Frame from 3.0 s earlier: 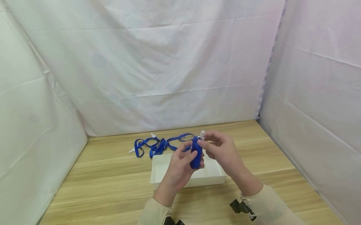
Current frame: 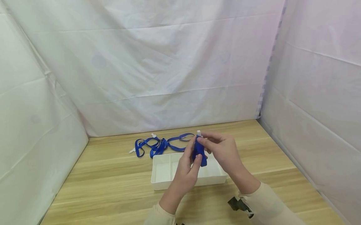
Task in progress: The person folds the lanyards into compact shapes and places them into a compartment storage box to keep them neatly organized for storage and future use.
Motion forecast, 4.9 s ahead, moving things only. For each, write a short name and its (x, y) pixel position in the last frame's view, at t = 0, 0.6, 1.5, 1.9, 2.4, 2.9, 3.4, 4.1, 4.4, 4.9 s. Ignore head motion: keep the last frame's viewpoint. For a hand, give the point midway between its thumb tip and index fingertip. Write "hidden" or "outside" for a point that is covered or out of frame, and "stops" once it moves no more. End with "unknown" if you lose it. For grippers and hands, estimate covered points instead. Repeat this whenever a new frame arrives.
blue lanyard with white clip: (200, 150) (196, 144) (196, 142) (197, 142) (197, 141) (199, 142) (198, 142) (197, 145) stops
left hand: (198, 145) (197, 145) (198, 153) (199, 153) (196, 148) (199, 149) (203, 145) (202, 145) (203, 145) (205, 148)

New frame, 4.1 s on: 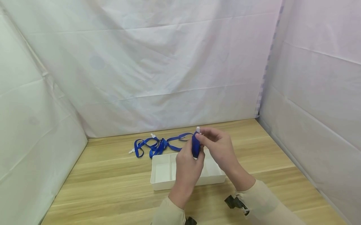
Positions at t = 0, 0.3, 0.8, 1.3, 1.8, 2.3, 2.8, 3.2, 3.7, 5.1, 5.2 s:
blue lanyard with white clip: (196, 144) (196, 144) (194, 144) (194, 147) (194, 148) (198, 150) (196, 153) (194, 149) (194, 150) (195, 146) (196, 147)
left hand: (201, 145) (202, 145) (204, 148) (203, 147) (200, 148) (202, 158) (199, 159) (199, 156) (198, 157) (196, 152) (196, 153)
right hand: (197, 134) (197, 135) (195, 137) (195, 138) (195, 140) (198, 138) (197, 142) (195, 148) stops

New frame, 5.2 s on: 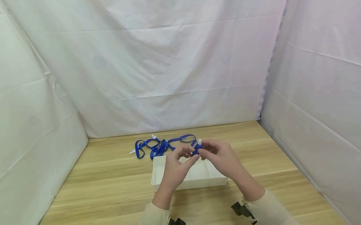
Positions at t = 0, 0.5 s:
blue lanyard with white clip: (197, 149) (205, 152)
left hand: (198, 154) (190, 152)
right hand: (198, 149) (207, 150)

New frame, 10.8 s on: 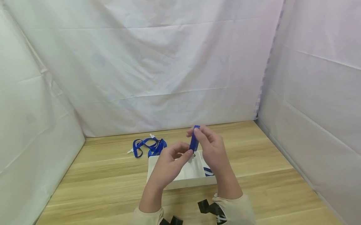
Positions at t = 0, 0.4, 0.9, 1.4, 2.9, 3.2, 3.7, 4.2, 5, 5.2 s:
blue lanyard with white clip: (195, 141) (195, 141) (196, 145) (199, 148) stops
left hand: (194, 152) (196, 154) (199, 156) (201, 161) (205, 167) (205, 157) (204, 157) (205, 159) (203, 162) (203, 163)

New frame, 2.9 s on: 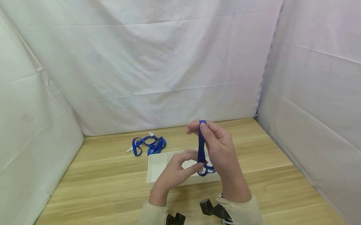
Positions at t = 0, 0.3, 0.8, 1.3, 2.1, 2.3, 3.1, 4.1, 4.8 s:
blue lanyard with white clip: (201, 148) (200, 146) (199, 148) (200, 148) (199, 148) (199, 148) (192, 145) (182, 147) (176, 147)
left hand: (205, 165) (205, 155) (204, 155) (204, 158) (203, 160) (203, 161) (199, 156) (185, 144) (172, 136)
right hand: (197, 127) (194, 129) (193, 131) (195, 129) (196, 129) (197, 127) (201, 129) (192, 156) (196, 166)

